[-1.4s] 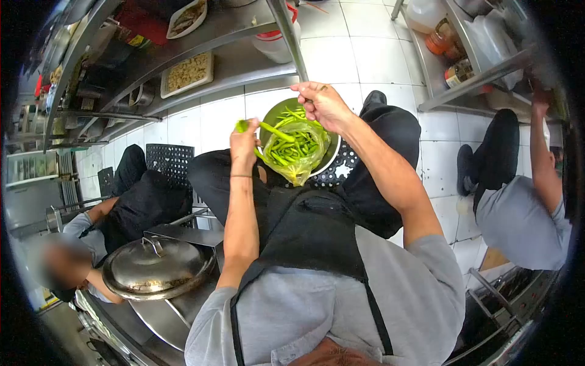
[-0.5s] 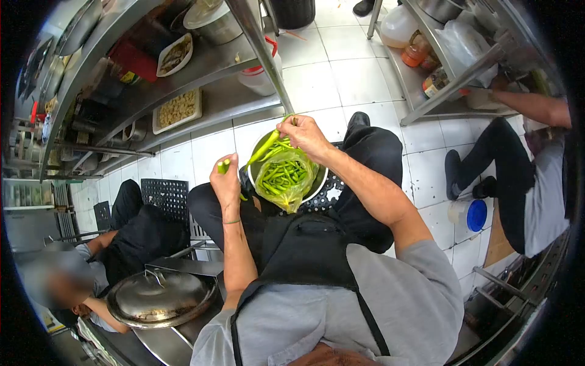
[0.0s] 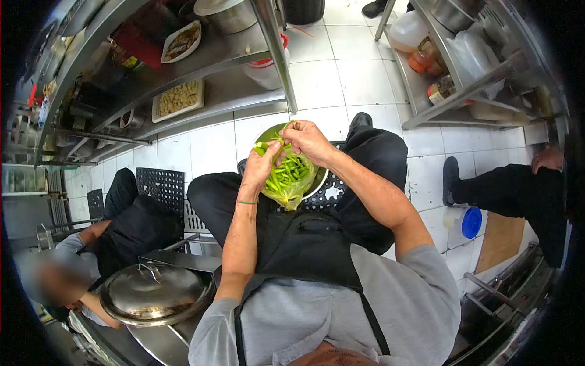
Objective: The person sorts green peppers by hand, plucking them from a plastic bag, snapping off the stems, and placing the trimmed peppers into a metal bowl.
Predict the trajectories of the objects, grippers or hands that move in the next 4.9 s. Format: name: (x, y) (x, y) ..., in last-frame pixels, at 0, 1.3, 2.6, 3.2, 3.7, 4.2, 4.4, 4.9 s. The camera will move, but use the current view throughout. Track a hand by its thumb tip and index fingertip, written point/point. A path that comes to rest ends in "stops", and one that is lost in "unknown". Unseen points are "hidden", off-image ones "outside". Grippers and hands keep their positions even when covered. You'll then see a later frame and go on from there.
bunch of green peppers: (264, 149) hidden (253, 165) (257, 162) (257, 157) stops
bunch of pepper stems: hidden hidden (286, 140) (290, 143) (304, 129) (310, 114) (312, 114) (299, 126)
left hand: (278, 143)/(283, 145) (292, 169)/(283, 169) (270, 156)/(273, 158) (275, 156)/(275, 164) (271, 152)/(271, 148) (280, 182)/(280, 187) (278, 180)/(273, 181) (269, 153)/(265, 152)
right hand: (282, 131)/(284, 137) (292, 116)/(301, 128) (272, 149)/(284, 154) (278, 149)/(289, 155) (300, 120)/(295, 123) (294, 116)/(308, 128) (295, 115)/(308, 126) (283, 126)/(285, 135)

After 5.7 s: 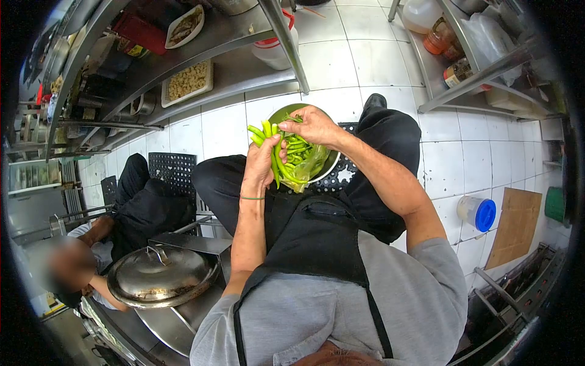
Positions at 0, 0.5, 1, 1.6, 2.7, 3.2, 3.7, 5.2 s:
bunch of green peppers: (269, 142) (265, 140) (286, 188) (276, 107) hidden hidden hidden hidden
bunch of pepper stems: (294, 119) (290, 122) (312, 104) (319, 94) (321, 90) (313, 101) stops
long green pepper: hidden hidden hidden hidden hidden (260, 132) (285, 111) hidden
left hand: (277, 135)/(280, 134) (277, 137)/(277, 142) (286, 168)/(294, 173) (275, 116)/(276, 104) (284, 159)/(284, 158) (260, 127)/(259, 120) (292, 117)/(286, 112) (289, 145)/(291, 145)
right hand: (282, 127)/(283, 130) (280, 129)/(288, 136) (306, 94)/(303, 101) (313, 85)/(310, 91) (310, 77)/(310, 86) (300, 85)/(300, 99) (294, 97)/(293, 107) (302, 85)/(298, 95)

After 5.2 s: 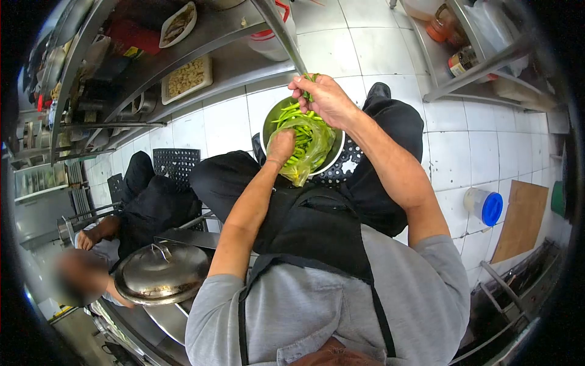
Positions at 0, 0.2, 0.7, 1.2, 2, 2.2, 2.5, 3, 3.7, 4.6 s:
bunch of pepper stems: (308, 90) (306, 91) (309, 87) (313, 86) (300, 93) (301, 95) (297, 101) (292, 107) (309, 98) (305, 103)
curved green pepper: hidden hidden hidden hidden (260, 128) (271, 137) (279, 141) (276, 137) hidden hidden
left hand: (290, 138)/(292, 137) (299, 133)/(301, 131) (292, 137)/(295, 132) (303, 136)/(304, 138) (265, 155)/(269, 149) (274, 158)/(279, 147) (276, 126)/(285, 122) (270, 123)/(278, 128) (283, 136)/(283, 134) (297, 144)/(295, 140)
right hand: (296, 78)/(293, 89) (295, 81)/(292, 92) (297, 75)/(293, 87) (303, 75)/(298, 86) (283, 98)/(283, 100) (282, 102)/(285, 108) (277, 108)/(282, 112) (275, 117)/(278, 119) (299, 86)/(297, 90) (290, 93)/(293, 95)

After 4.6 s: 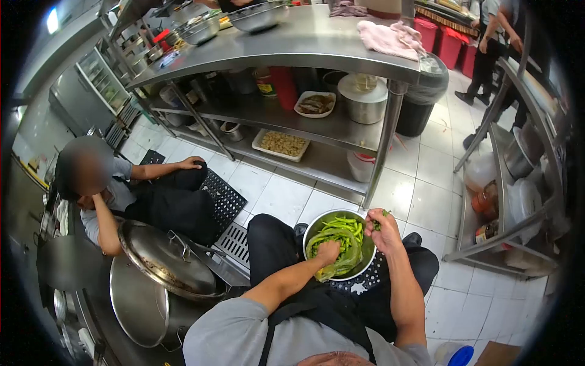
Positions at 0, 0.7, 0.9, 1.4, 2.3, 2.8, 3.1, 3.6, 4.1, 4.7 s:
bunch of pepper stems: (378, 223) (383, 218) (386, 217) (382, 220) (355, 233) (360, 237) (384, 218) (393, 213) (399, 212) (390, 214)
left hand: (336, 250)/(336, 246) (333, 238)/(334, 235) (333, 243)/(333, 244) (341, 232)/(338, 233) (344, 237)/(344, 227) (341, 242)/(338, 245) (318, 210)/(333, 216) (332, 220)/(331, 218) (353, 214)/(351, 206) (275, 359)/(277, 352)
right hand: (372, 212)/(373, 214) (377, 209)/(376, 212) (380, 208)/(379, 211) (372, 214)/(371, 215) (344, 241)/(349, 234) (346, 248)/(347, 245) (374, 218)/(370, 220) (394, 201)/(391, 205) (401, 200)/(397, 202) (388, 203)/(386, 202)

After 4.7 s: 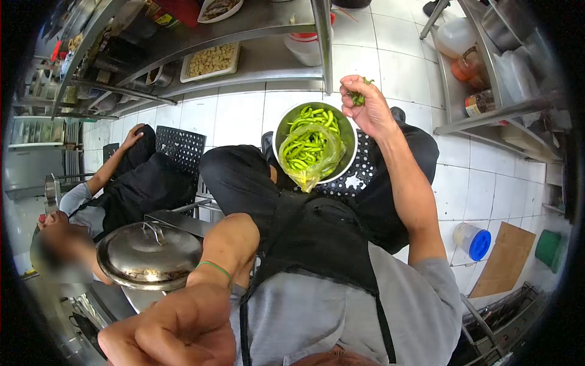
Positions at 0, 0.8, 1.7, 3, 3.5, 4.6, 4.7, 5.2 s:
bunch of pepper stems: (357, 96) (359, 95) (361, 98) (325, 117) hidden (342, 122) (341, 123) (335, 126)
left hand: outside outside (291, 130)/(289, 130) (304, 136)/(287, 116) (305, 133)/(304, 132) (311, 145)/(312, 143) (312, 146)/(315, 142) (313, 147)/(309, 138)
right hand: (351, 82)/(346, 82) (351, 81)/(347, 81) (353, 77)/(351, 87) (311, 120)/(313, 124) (316, 114)/(316, 125) (326, 102)/(336, 119) (330, 97)/(339, 116) (326, 108)/(333, 123)

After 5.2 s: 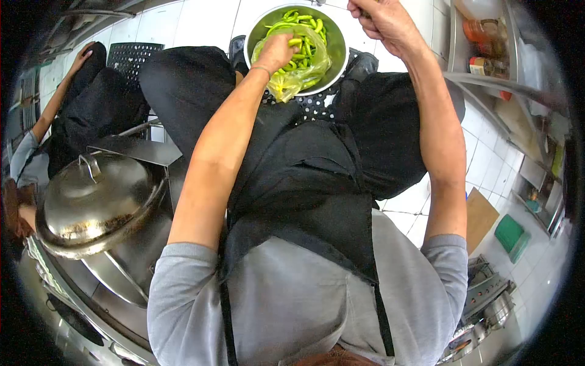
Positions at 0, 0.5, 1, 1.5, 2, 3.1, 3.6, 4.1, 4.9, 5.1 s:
bunch of pepper stems: (354, 12) (343, 14) (335, 18) (360, 8) (381, 3) (378, 11) outside outside outside outside
bunch of green peppers: (294, 43) (291, 30) (286, 33) (265, 31) hidden (288, 40) outside outside (289, 1) outside
left hand: (299, 49)/(295, 39) (300, 34)/(305, 24) (296, 25)/(305, 39) (274, 4)/(281, 11) (292, 57)/(295, 53) (287, 46)/(286, 39) outside outside outside outside
right hand: outside/(351, 8) (315, 15)/(316, 26) (306, 20)/(306, 30) outside outside outside (322, 4)/(326, 17) outside outside outside

